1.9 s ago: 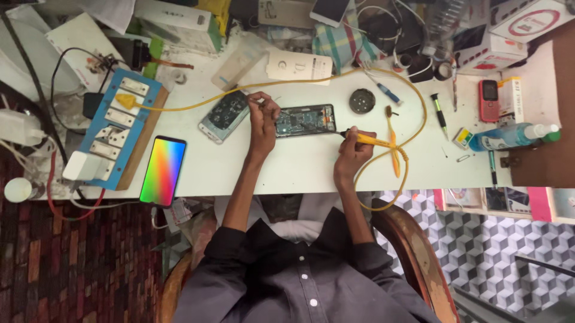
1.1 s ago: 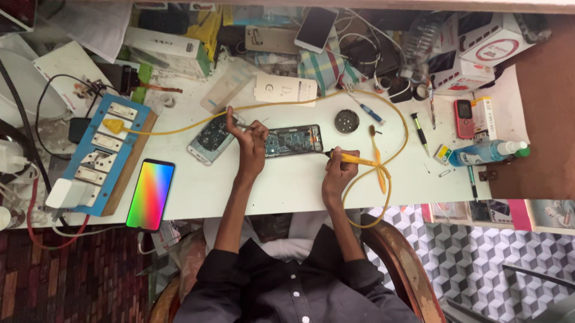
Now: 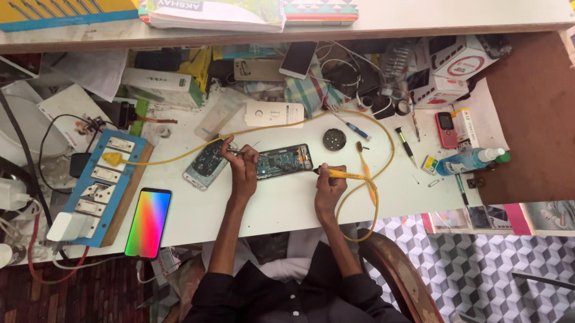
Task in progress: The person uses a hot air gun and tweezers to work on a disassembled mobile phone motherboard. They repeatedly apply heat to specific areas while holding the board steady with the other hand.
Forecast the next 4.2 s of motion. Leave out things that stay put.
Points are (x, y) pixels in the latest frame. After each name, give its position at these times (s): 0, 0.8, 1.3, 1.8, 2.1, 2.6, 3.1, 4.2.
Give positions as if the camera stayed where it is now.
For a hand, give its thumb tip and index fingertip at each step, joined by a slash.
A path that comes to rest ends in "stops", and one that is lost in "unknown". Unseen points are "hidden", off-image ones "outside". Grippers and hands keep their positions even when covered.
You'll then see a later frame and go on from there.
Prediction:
left hand: (250, 150)/(238, 138) (256, 151)/(244, 142) (254, 152)/(244, 142) (254, 149)/(244, 140) (257, 151)/(246, 143) (255, 150)/(245, 146) stops

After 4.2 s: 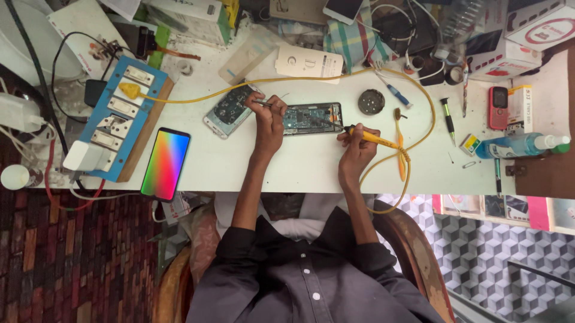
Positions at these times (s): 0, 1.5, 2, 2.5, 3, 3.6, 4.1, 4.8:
yellow soldering iron: (367, 136) (377, 116) (373, 108) (372, 106) (373, 112) (372, 122) (368, 136) (365, 133)
right hand: (361, 126)/(358, 131) (369, 104)/(367, 119) (363, 99)/(363, 109) (362, 101)/(359, 106) (362, 101)/(359, 114) (362, 113)/(360, 123) (358, 123)/(357, 135) (357, 123)/(356, 133)

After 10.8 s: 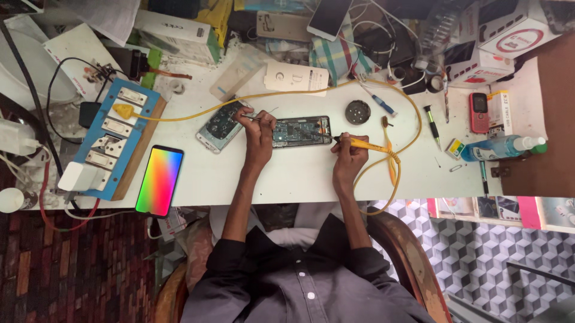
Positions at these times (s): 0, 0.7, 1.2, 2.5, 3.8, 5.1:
left hand: (266, 115)/(258, 112) (238, 224)/(258, 204) (232, 267)/(244, 245) (224, 280)/(216, 266) (252, 110)/(247, 102) (258, 116)/(252, 105)

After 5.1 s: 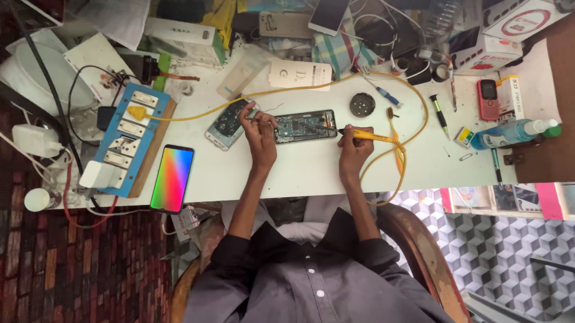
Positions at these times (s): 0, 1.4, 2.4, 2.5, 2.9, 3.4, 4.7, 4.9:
metal tweezers: (261, 123) (282, 114) (279, 110) (279, 110) (282, 116) (275, 113) stops
left hand: (265, 115)/(259, 104) (260, 93)/(266, 90) (272, 99)/(277, 90) (274, 101)/(278, 89) (276, 104)/(281, 93) (271, 104)/(278, 100) (275, 107)/(281, 107) (277, 109)/(281, 111)

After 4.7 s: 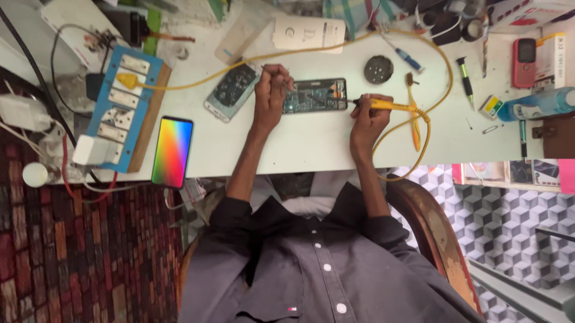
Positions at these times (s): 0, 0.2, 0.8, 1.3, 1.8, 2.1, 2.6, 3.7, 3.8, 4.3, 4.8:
yellow soldering iron: (376, 104) (376, 103) (378, 107) (379, 108) (379, 108) (378, 107) (378, 106) (377, 104) (377, 105) (379, 96) (367, 52)
left hand: (280, 72)/(287, 72) (282, 74)/(287, 77) (282, 79)/(280, 80) (277, 78)/(264, 54) (277, 79)/(266, 63) (273, 80)/(261, 60) (279, 81)/(271, 65) (280, 91)/(277, 78) (282, 91)/(276, 80) stops
right hand: (366, 94)/(369, 98) (367, 94)/(368, 98) (368, 98)/(368, 102) (370, 99)/(371, 105) (370, 99)/(370, 104) (367, 98)/(369, 103) (368, 96)/(369, 101) (367, 94)/(366, 99) (367, 95)/(365, 100) (368, 87)/(368, 97) (346, 50)/(356, 61)

